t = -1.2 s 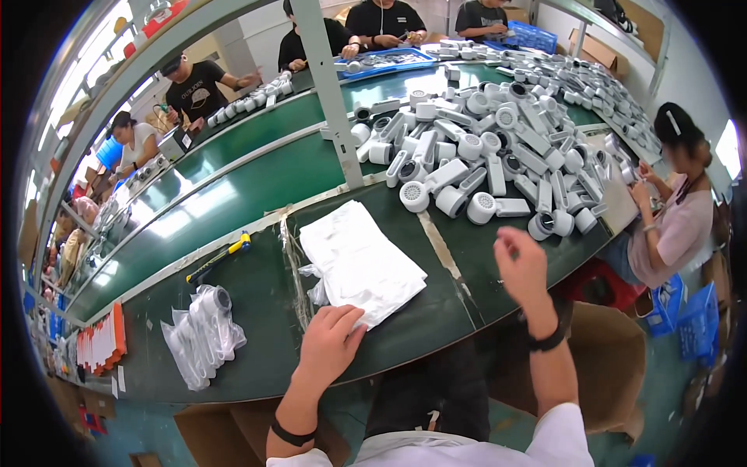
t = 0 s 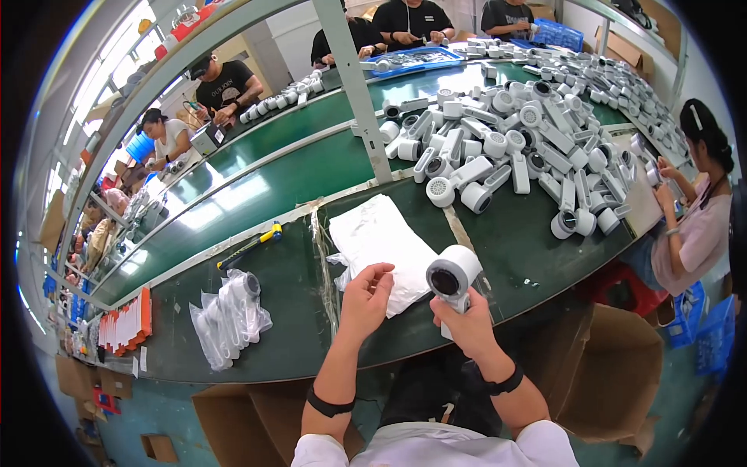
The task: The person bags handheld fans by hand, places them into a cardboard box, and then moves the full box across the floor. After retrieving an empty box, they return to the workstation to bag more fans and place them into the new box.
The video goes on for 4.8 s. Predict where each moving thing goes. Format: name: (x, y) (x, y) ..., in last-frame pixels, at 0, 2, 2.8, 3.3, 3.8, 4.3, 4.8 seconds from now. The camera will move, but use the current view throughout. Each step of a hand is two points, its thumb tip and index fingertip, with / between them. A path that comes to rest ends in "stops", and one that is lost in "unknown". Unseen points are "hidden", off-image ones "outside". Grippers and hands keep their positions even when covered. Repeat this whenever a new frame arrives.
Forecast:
white handheld fan: (453, 287) (466, 262) (463, 299) (435, 318) (431, 297) (438, 282) (406, 289)
clear plastic bag: hidden (388, 251) (387, 255) (393, 258) (406, 274) (436, 293) (408, 293)
left hand: (391, 277)/(392, 269) (398, 277)/(401, 275) (401, 279)/(399, 278) (400, 284)/(405, 281) (409, 297)/(415, 289) (430, 334)/(437, 329) (395, 304)/(398, 281)
right hand: (433, 304)/(439, 294) (447, 280)/(461, 266) (453, 308)/(467, 281) (433, 329)/(441, 284) (426, 305)/(439, 285) (433, 289)/(447, 261) (418, 295)/(414, 287)

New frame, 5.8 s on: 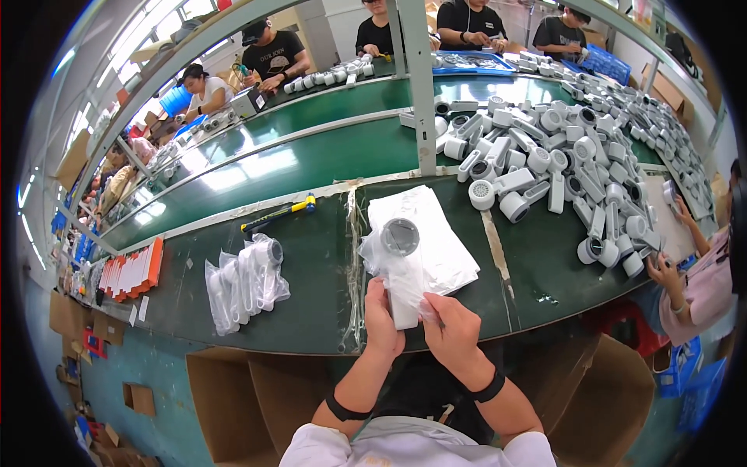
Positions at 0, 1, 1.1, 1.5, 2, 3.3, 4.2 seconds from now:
white handheld fan: (402, 264) (234, 289) (197, 301) (210, 300) (202, 308) stops
clear plastic bag: (399, 269) (228, 293) (193, 302) (208, 300) (201, 310) stops
left hand: (378, 282)/(399, 270) (234, 314)/(230, 312) (198, 321)/(196, 319) (215, 318)/(206, 308) (281, 287)/(243, 273) (258, 295)/(229, 287) (306, 444)/(304, 436)
right hand: (425, 313)/(425, 297) (433, 329)/(435, 324) (435, 330)/(437, 326) (436, 330)/(439, 328) (436, 330)/(439, 329) (439, 328)/(442, 329) (440, 326)/(442, 326)

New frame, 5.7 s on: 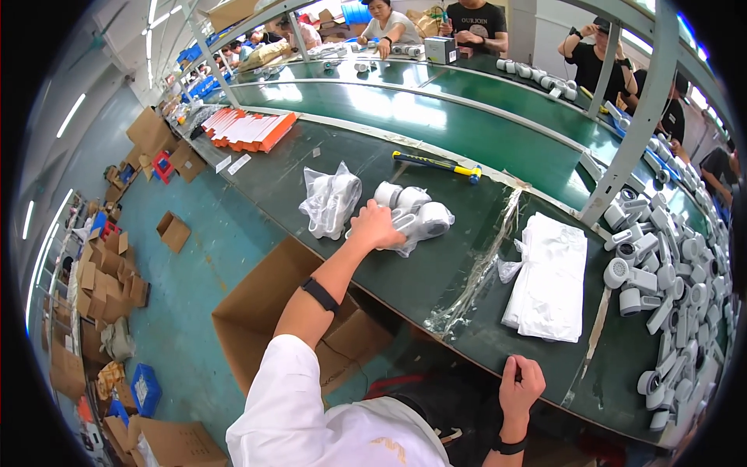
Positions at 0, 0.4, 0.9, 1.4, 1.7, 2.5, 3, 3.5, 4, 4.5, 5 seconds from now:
white handheld fan: (319, 201) (319, 201) (319, 201) (319, 201) (319, 201) (317, 199) (279, 301) hidden hidden hidden hidden
white handheld fan: hidden hidden hidden hidden hidden hidden hidden (664, 374) (664, 374) (649, 370) (641, 363)
clear plastic bag: (317, 202) (317, 202) (317, 202) (317, 202) (317, 202) (313, 198) (278, 301) hidden hidden hidden hidden
bunch of bagged fans: (405, 217) (396, 222) (283, 297) (338, 328) (337, 327) (334, 324) (334, 324) hidden hidden hidden hidden
bagged white fan: (340, 201) (340, 201) (340, 201) (340, 201) (340, 201) (335, 201) (289, 303) hidden hidden hidden hidden
left hand: (398, 239)/(384, 219) (390, 249)/(376, 229) (290, 313)/(285, 306) (338, 342)/(330, 338) (335, 327)/(333, 325) (329, 223)/(315, 219) (295, 313)/(292, 315) (347, 333)/(346, 327) (288, 252)/(286, 250) (406, 257)/(411, 252) (522, 329)/(532, 316)
right hand: (513, 358)/(514, 360) (512, 359)/(514, 360) (513, 360)/(516, 360) (510, 361)/(512, 361) (508, 362)/(512, 360) (510, 360)/(512, 360) (513, 361)/(515, 362) (503, 367)/(512, 366) (519, 371)/(525, 365) (657, 357)/(662, 364) (634, 366)/(645, 353)

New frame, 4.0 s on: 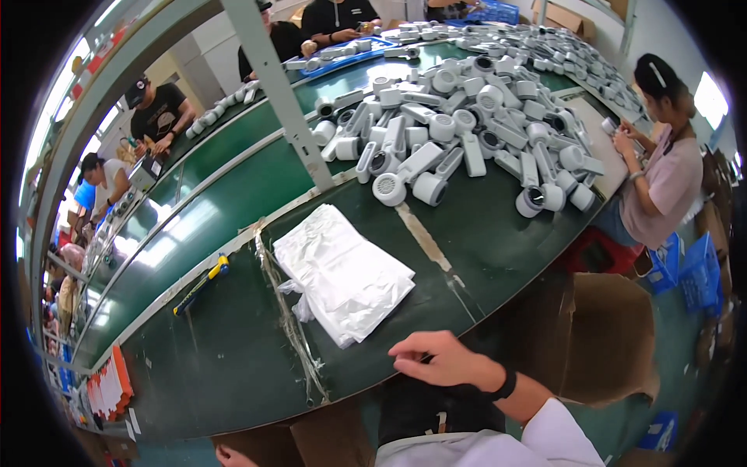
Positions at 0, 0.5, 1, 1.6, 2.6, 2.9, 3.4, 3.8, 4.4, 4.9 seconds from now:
white handheld fan: (529, 189) (519, 190) (495, 214) (461, 284) (438, 321) (435, 323) (428, 333) (428, 267) (461, 325) (421, 356)
clear plastic bag: hidden hidden hidden hidden (343, 274) (343, 271) (345, 274) (356, 280) stops
left hand: (223, 442)/(221, 442) (246, 383)/(244, 377) (362, 332)/(355, 318) (368, 310)/(359, 304) (359, 299)/(350, 293) (366, 302)/(356, 297) (362, 299)/(359, 295) (402, 314)/(401, 309) (386, 297)/(390, 295) (372, 305)/(379, 302)
right hand: (401, 356)/(400, 347) (511, 176)/(524, 171) (493, 221)/(491, 199) (470, 319)/(453, 286) (448, 348)/(436, 321) (445, 347)/(435, 322) (440, 349)/(430, 325) (410, 312)/(420, 289) (470, 344)/(459, 317) (447, 367)/(416, 328)

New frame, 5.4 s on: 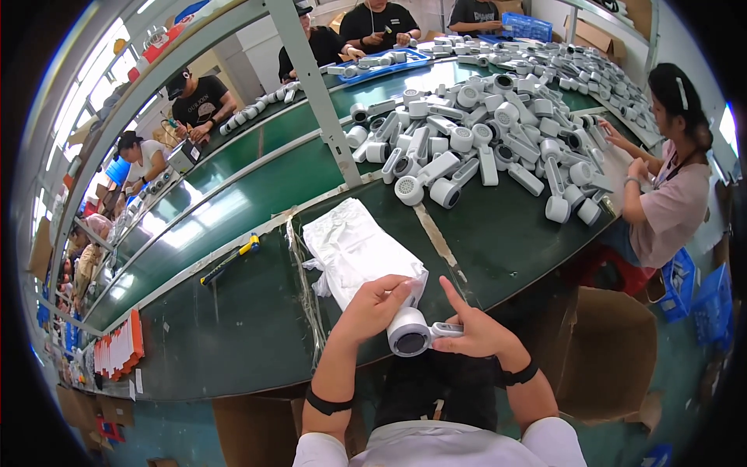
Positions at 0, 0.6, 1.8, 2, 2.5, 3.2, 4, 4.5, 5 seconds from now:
white handheld fan: (423, 333) (430, 292) (418, 287) (418, 281) (401, 278) (239, 309) (237, 316) stops
white handheld fan: (556, 195) (556, 195) (556, 195) (556, 195) (556, 195) (535, 212) (556, 216) (503, 233) (471, 271)
clear plastic bag: (376, 258) (375, 258) (391, 268) (404, 276) (403, 285) (241, 313) (238, 318) stops
left hand: (408, 287)/(416, 284) (406, 289)/(407, 282) (405, 290)/(409, 276) (427, 303)/(433, 289) (389, 306)/(385, 284) (251, 323)/(243, 319) (401, 284)/(391, 272) (395, 287)/(389, 285) (383, 278)/(380, 276)
right hand: (437, 343)/(444, 280) (433, 314)/(438, 282) (425, 305)/(430, 275) (421, 300)/(435, 265) (406, 302)/(410, 274) (548, 207)/(536, 189) (554, 203)/(551, 200) (520, 244)/(522, 230) (467, 293)/(472, 274)

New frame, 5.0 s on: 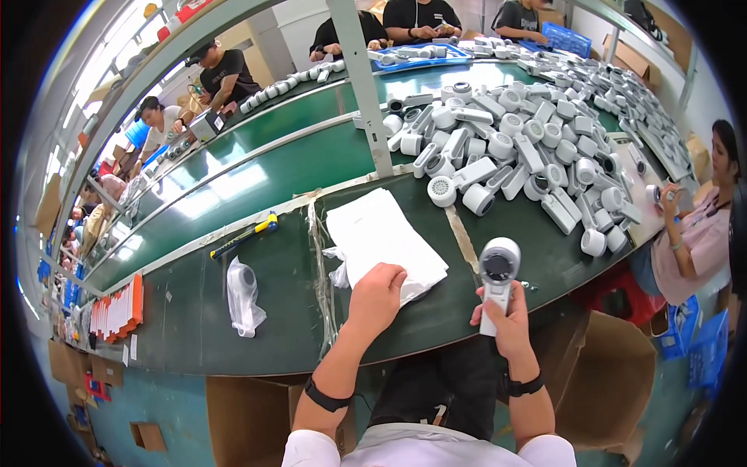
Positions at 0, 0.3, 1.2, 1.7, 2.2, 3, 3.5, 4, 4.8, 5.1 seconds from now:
white handheld fan: (496, 280) (446, 326) (424, 301) (429, 294) (347, 294) (224, 303) stops
white handheld fan: (589, 230) (589, 230) (589, 230) (589, 230) (589, 230) (587, 228) (520, 287) (479, 289) (426, 326) (422, 313)
clear plastic bag: (388, 246) (389, 245) (406, 279) (422, 294) (342, 296) (223, 304) stops
left hand: (405, 275)/(401, 273) (403, 271)/(402, 270) (418, 311)/(417, 308) (397, 315)/(394, 298) (330, 306)/(333, 294) (218, 313)/(201, 308) (405, 291)/(402, 285) (384, 271)/(384, 264) (399, 272)/(401, 270) (398, 285)/(403, 282)
right hand: (487, 302)/(495, 283) (456, 338)/(452, 306) (427, 314)/(429, 285) (434, 295)/(422, 285) (420, 328)/(423, 318) (588, 216)/(592, 208) (543, 310)/(539, 279) (480, 338)/(491, 291) (439, 335)/(431, 312) (435, 326)/(438, 283)

